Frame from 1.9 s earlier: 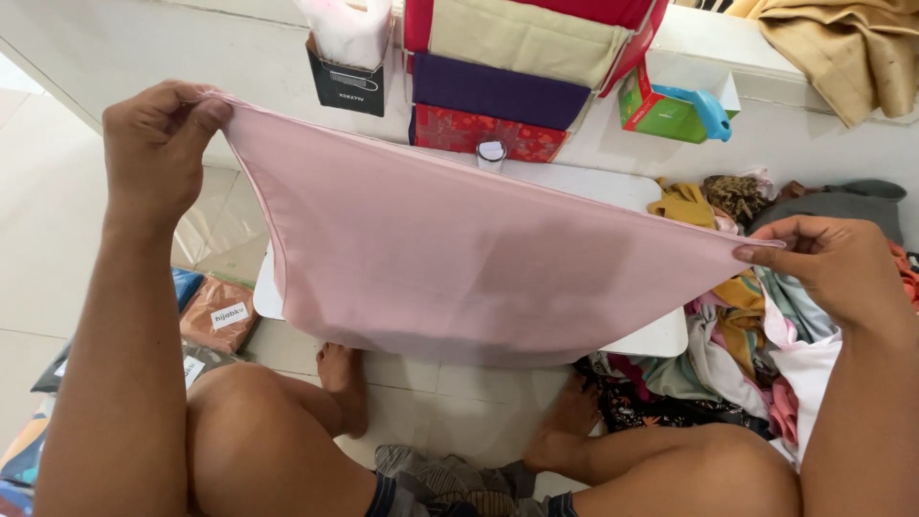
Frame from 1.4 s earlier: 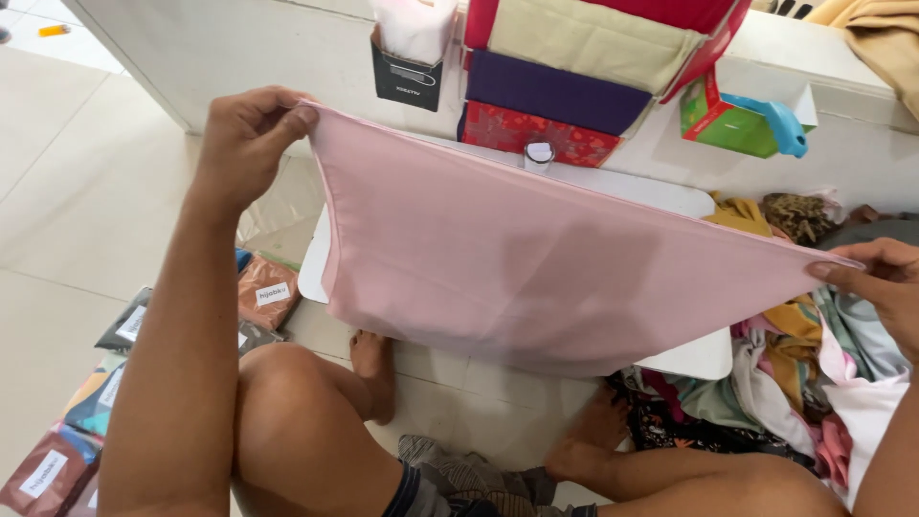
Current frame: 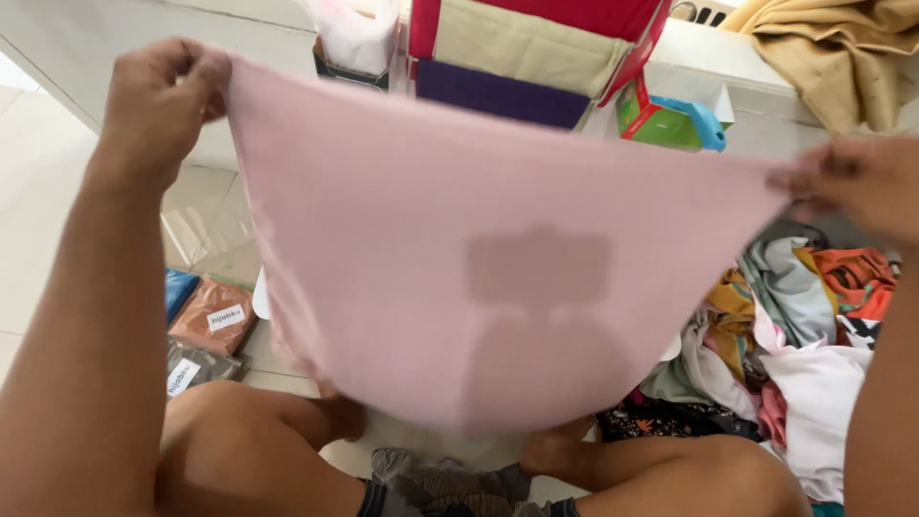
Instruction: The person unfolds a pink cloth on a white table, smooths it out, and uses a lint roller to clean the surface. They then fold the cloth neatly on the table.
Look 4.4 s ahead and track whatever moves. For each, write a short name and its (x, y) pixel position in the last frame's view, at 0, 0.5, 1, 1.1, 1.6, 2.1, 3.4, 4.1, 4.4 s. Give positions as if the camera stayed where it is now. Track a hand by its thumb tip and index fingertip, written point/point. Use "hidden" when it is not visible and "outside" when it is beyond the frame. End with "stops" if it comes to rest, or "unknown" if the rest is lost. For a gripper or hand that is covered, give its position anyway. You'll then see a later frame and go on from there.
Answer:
pink cloth: (474, 258) (481, 238) (488, 215) (486, 236) (474, 300) (467, 287) (477, 281) (477, 283) (479, 267)

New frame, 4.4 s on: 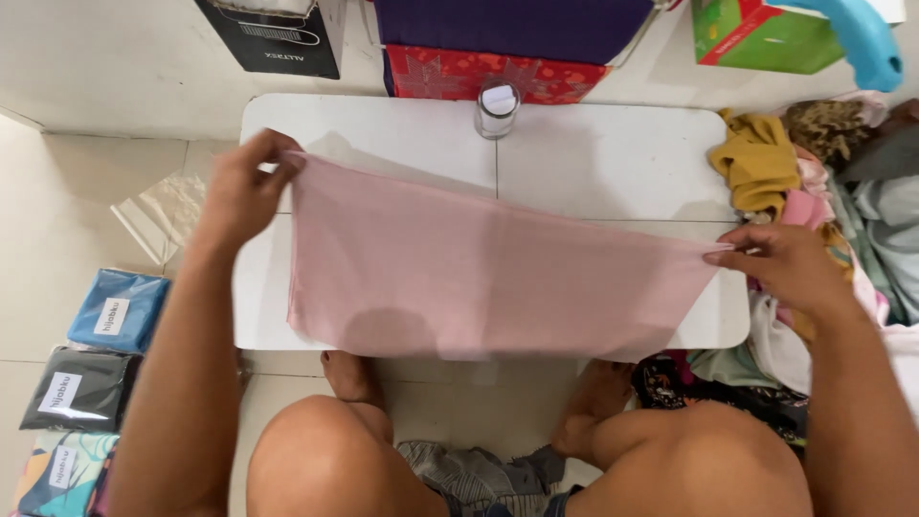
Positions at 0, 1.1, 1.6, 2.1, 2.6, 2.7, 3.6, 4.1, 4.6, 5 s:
pink cloth: (488, 276) (514, 325) (489, 239) (481, 240) stops
blue lint roller: (847, 22) (847, 22) (847, 22) (847, 22) (847, 22) (847, 22) outside (646, 280) (648, 163) (643, 269)
left hand: (291, 160)/(296, 159) (197, 217)/(201, 217) (305, 149)/(304, 146) (400, 255)/(379, 203) (390, 252)/(365, 184) (386, 249)/(360, 183) (442, 230)/(444, 206) (415, 275)/(423, 241) (392, 270)/(392, 246) (386, 272)/(385, 248)
right hand: (715, 258)/(723, 252) (850, 261)/(853, 256) (672, 166)/(671, 154) (579, 250)/(599, 194) (574, 246)/(602, 185) (575, 246)/(601, 186) (838, 32)/outside (682, 292)/(682, 258) (659, 197)/(663, 165) (673, 274)/(667, 252)

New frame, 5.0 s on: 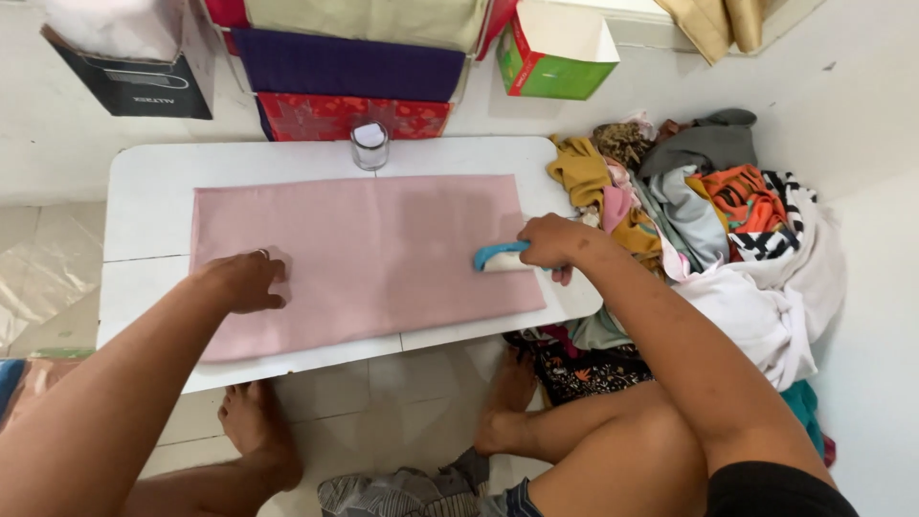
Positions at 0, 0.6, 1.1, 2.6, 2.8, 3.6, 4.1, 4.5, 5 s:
blue lint roller: (505, 257) (520, 276) (508, 202) (484, 291) (550, 273) (427, 256) (476, 250) (391, 254) (505, 220)
left hand: (281, 302)/(279, 281) (241, 311)/(230, 296) (236, 320)/(232, 301) (223, 349)/(200, 344) (224, 349)/(198, 344) (236, 325)/(236, 288) (240, 325)/(239, 290) (231, 323)/(231, 293) (232, 319)/(231, 293)
right hand: (527, 255)/(523, 242) (532, 270)/(531, 259) (521, 241)/(519, 203) (533, 288)/(493, 278) (595, 274)/(557, 261) (473, 257)/(439, 241) (516, 246)/(482, 234) (438, 249)/(401, 236) (544, 212)/(514, 201)

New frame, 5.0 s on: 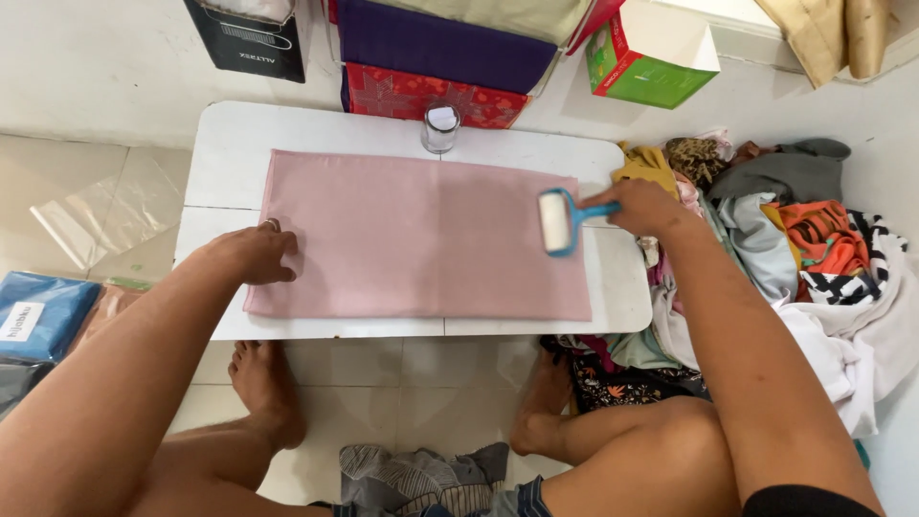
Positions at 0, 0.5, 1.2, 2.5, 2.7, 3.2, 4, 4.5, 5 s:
blue lint roller: (567, 220) (445, 192) (587, 200) (299, 176) (268, 173) (413, 196) (358, 198) (344, 227) (350, 244)
left hand: (291, 277)/(292, 251) (289, 277)/(290, 233) (287, 273)/(286, 234) (268, 224)/(263, 165) (246, 224)/(259, 164) (263, 225)/(282, 185) (256, 207)/(273, 177) (244, 203)/(274, 172) (249, 207)/(265, 170)
right hand: (609, 217)/(579, 202) (486, 191)/(456, 174) (627, 195)/(596, 183) (331, 161)/(303, 156) (310, 165)/(281, 157) (446, 189)/(423, 179) (397, 202)/(373, 186) (384, 230)/(355, 215) (393, 247)/(368, 232)

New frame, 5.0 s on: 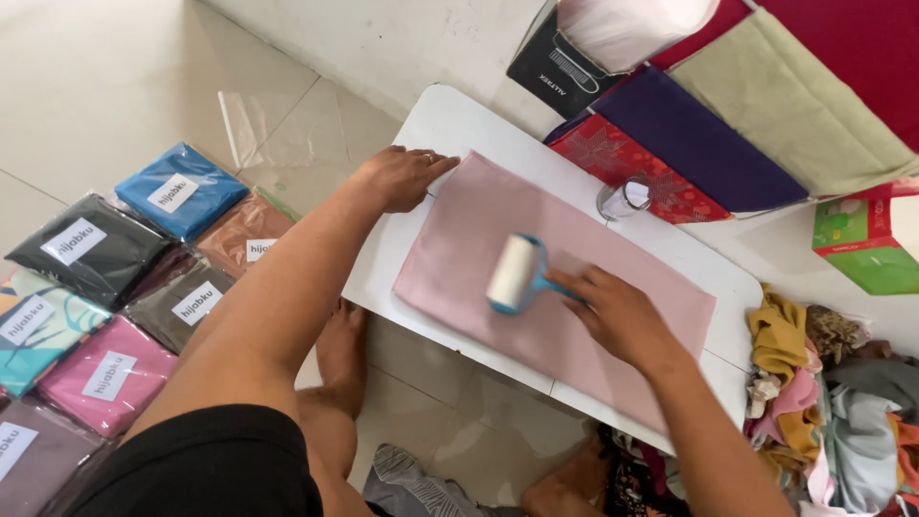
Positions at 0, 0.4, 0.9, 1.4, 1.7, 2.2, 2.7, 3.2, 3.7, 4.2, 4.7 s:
blue lint roller: (524, 277) (556, 330) (438, 272) (631, 372) (710, 423) (709, 396) (716, 311) (698, 336) (709, 345) (650, 395) (678, 290)
left hand: (420, 188)/(451, 161) (418, 185)/(449, 163) (450, 213)/(476, 187) (425, 306)/(459, 244) (432, 273)/(468, 226) (446, 299)/(487, 253) (459, 256)/(478, 210) (444, 257)/(463, 214) (438, 251)/(459, 212) (431, 269)/(457, 218) (428, 266)/(456, 216)
right hand: (567, 302)/(546, 275) (597, 354)/(575, 328) (480, 303)/(460, 273) (671, 405)/(650, 370) (752, 455)/(730, 420) (739, 416)/(734, 416) (729, 338)/(733, 316) (726, 349)/(725, 339) (720, 371)/(724, 349) (670, 417)/(668, 396) (673, 325)/(684, 304)

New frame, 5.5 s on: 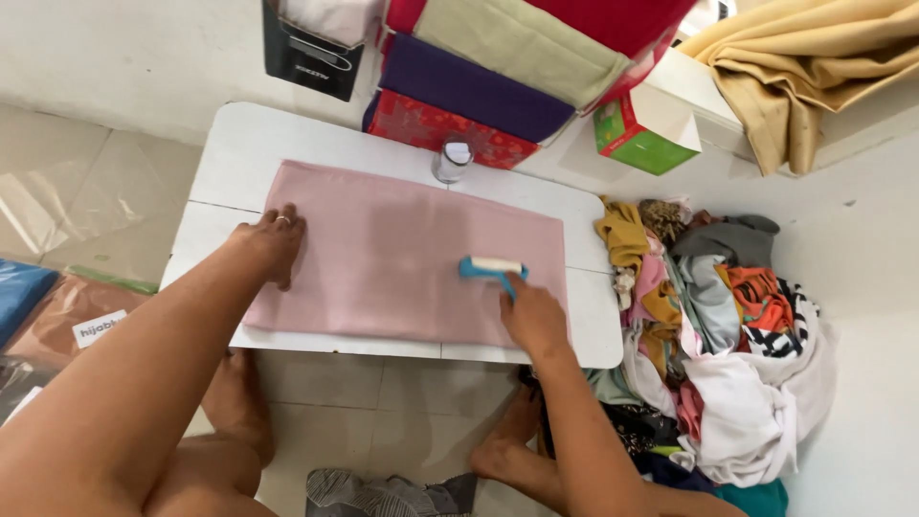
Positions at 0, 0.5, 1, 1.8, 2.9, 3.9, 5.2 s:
blue lint roller: (495, 271) (491, 240) (479, 331) (459, 234) (271, 316) (329, 229) (299, 175)
left hand: (284, 290)/(301, 222) (285, 287)/(302, 222) (268, 295)/(283, 224) (264, 294)/(289, 224) (229, 267)/(271, 223) (228, 242)/(261, 217) (270, 266)/(289, 246)
right hand: (501, 297)/(503, 278) (493, 271)/(499, 250) (488, 362)/(488, 338) (458, 268)/(465, 243) (314, 315)/(284, 300) (358, 232)/(336, 219) (334, 180)/(311, 161)

